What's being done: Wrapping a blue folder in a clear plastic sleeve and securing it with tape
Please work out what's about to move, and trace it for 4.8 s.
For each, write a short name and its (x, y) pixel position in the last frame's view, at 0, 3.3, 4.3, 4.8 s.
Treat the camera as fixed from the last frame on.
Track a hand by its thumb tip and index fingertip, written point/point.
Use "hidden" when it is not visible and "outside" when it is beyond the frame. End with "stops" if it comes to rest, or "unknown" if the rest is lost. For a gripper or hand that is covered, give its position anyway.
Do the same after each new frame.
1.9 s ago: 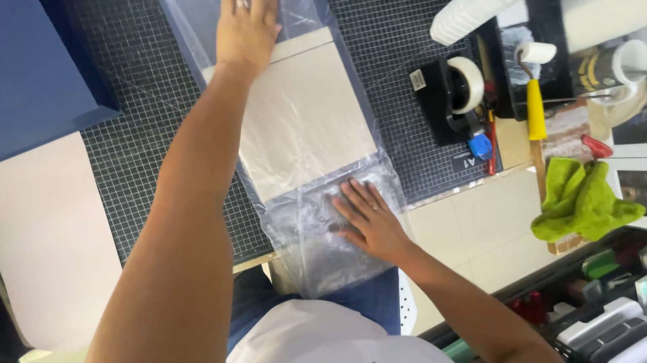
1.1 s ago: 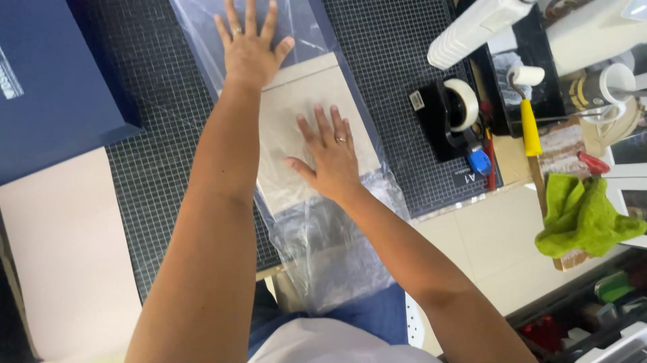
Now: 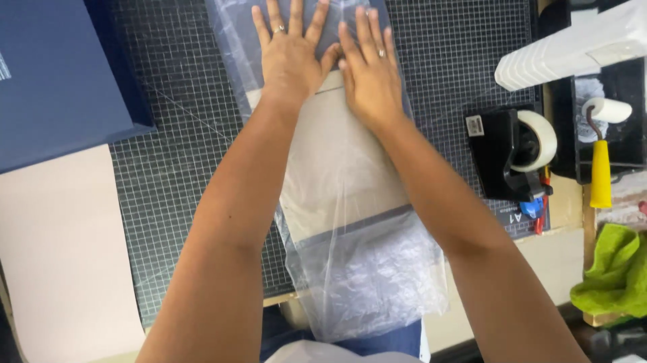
clear plastic sleeve over blue folder: (339, 161) (350, 178) (337, 153) (326, 135)
right hand: (345, 59)/(342, 22) (427, 315)/(422, 319) (398, 207)/(398, 204) (342, 113)/(359, 123)

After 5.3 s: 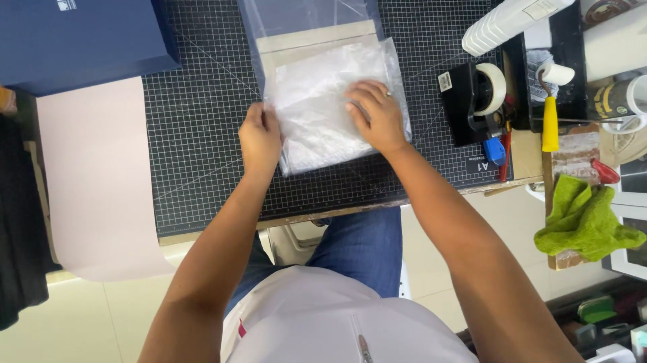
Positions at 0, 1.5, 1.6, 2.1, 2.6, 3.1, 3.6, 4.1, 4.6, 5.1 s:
clear plastic sleeve over blue folder: (323, 79) (325, 79) (325, 80) (326, 75) (323, 72) (322, 64) (323, 66) (326, 71) (321, 65) (320, 64)
piece of clear tape: hidden hidden hidden hidden hidden (496, 119) (491, 135) (479, 147) (368, 45) (311, 33)
left hand: (267, 112)/(274, 114) (320, 113)/(321, 77) (321, 111)/(320, 77) (330, 99)/(320, 77) (332, 100)/(319, 76) (331, 97)/(318, 73) stops
right hand: (346, 104)/(344, 96) (351, 96)/(345, 62) (349, 97)/(345, 62) (375, 75)/(386, 46) (508, 118)/(521, 114) (495, 118)/(497, 120) (497, 135)/(496, 140) (480, 152)/(481, 151) (373, 76)/(370, 27) (317, 48)/(303, 20)

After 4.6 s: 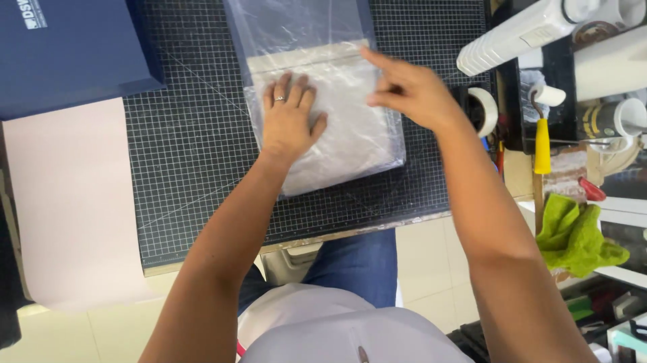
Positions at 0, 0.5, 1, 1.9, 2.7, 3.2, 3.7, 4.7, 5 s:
piece of clear tape: (366, 73) (305, 53) (316, 59) hidden hidden hidden hidden hidden hidden
left hand: (325, 116)/(313, 90) (326, 116)/(313, 88) (325, 115)/(313, 88) (303, 145)/(310, 131) (262, 105)/(238, 93) (255, 95)/(255, 86) (249, 99)/(243, 100) (260, 95)/(256, 82) (254, 93)/(258, 77)
right hand: (371, 104)/(369, 54) (312, 68)/(298, 39) (311, 69)/(323, 46) (381, 131)/(379, 117) (321, 139)/(318, 125) (285, 85)/(269, 65) (275, 86)/(266, 80) (271, 84)/(257, 76) (271, 92)/(266, 89)

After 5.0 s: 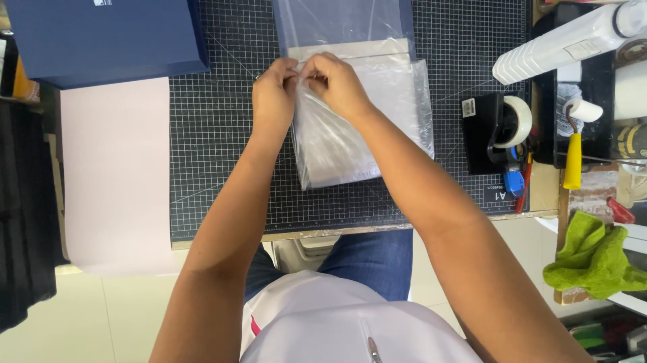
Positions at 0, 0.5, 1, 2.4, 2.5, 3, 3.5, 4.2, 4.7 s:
clear plastic sleeve over blue folder: (356, 79) (358, 80) (356, 84) (353, 87) (354, 88) (352, 87) (351, 92) (352, 77) (349, 69)
piece of clear tape: hidden hidden hidden (515, 155) (516, 156) (512, 173) (504, 176) (321, 59) (291, 69)
left hand: (290, 81)/(296, 65) (318, 118)/(317, 107) (310, 109)/(311, 99) (296, 85)/(298, 75) (295, 84)/(297, 75) (294, 87)/(296, 76) (294, 87)/(294, 78) (299, 80)/(295, 78) (296, 79)/(292, 73)
right hand: (307, 82)/(303, 78) (303, 84)/(300, 77) (464, 126)/(472, 116) (513, 155)/(515, 157) (518, 155)/(521, 158) (519, 177)/(518, 183) (500, 175)/(502, 178) (334, 97)/(315, 45) (305, 81)/(293, 72)

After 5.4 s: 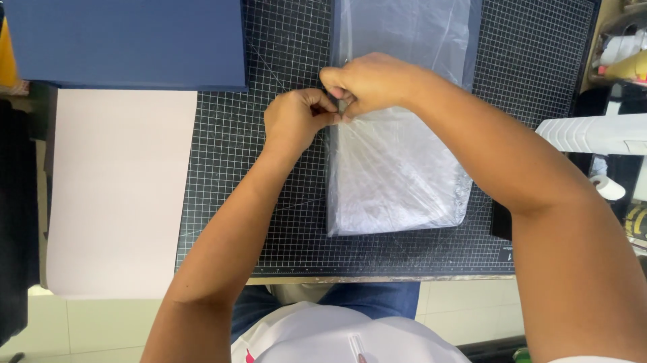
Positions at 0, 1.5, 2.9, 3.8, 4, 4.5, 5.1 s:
clear plastic sleeve over blue folder: (399, 116) (407, 138) (404, 117) (416, 124) (412, 126) (406, 125) (420, 128)
piece of clear tape: hidden hidden (533, 230) (532, 241) (544, 263) (532, 142) (523, 125)
left hand: (339, 118)/(334, 112) (400, 156)/(408, 145) (464, 134)/(459, 129) (473, 129)/(473, 131) (470, 126)/(469, 130) (468, 123)/(472, 117) (463, 125)/(480, 114)
right hand: (346, 119)/(344, 95) (547, 231)/(545, 236) (539, 233)/(536, 237) (526, 245)/(527, 252) (537, 261)/(536, 265) (477, 159)/(535, 148) (460, 140)/(529, 133)

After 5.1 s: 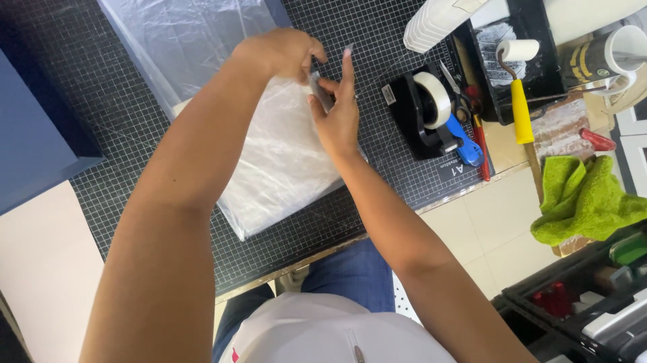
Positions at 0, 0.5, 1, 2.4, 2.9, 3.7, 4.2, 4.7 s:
clear plastic sleeve over blue folder: (265, 106) (264, 104) (262, 104) (249, 103) (250, 105) (251, 109) (250, 106) (245, 113)
piece of clear tape: (348, 50) (347, 42) (343, 43) (312, 23) (308, 59) (305, 72) (312, 79) hidden
left hand: (306, 81)/(323, 60) (301, 73)/(322, 65) (309, 64)/(321, 61) (327, 116)/(319, 91) (328, 119)/(317, 90) (327, 121)/(312, 94) (328, 120)/(312, 98) (312, 99)/(304, 67)
right hand: (311, 96)/(353, 55) (307, 90)/(350, 47) (309, 86)/(348, 45) (301, 76)/(314, 19) (301, 75)/(312, 56) (296, 73)/(318, 63) (305, 82)/(333, 77) (307, 88)/(332, 80)

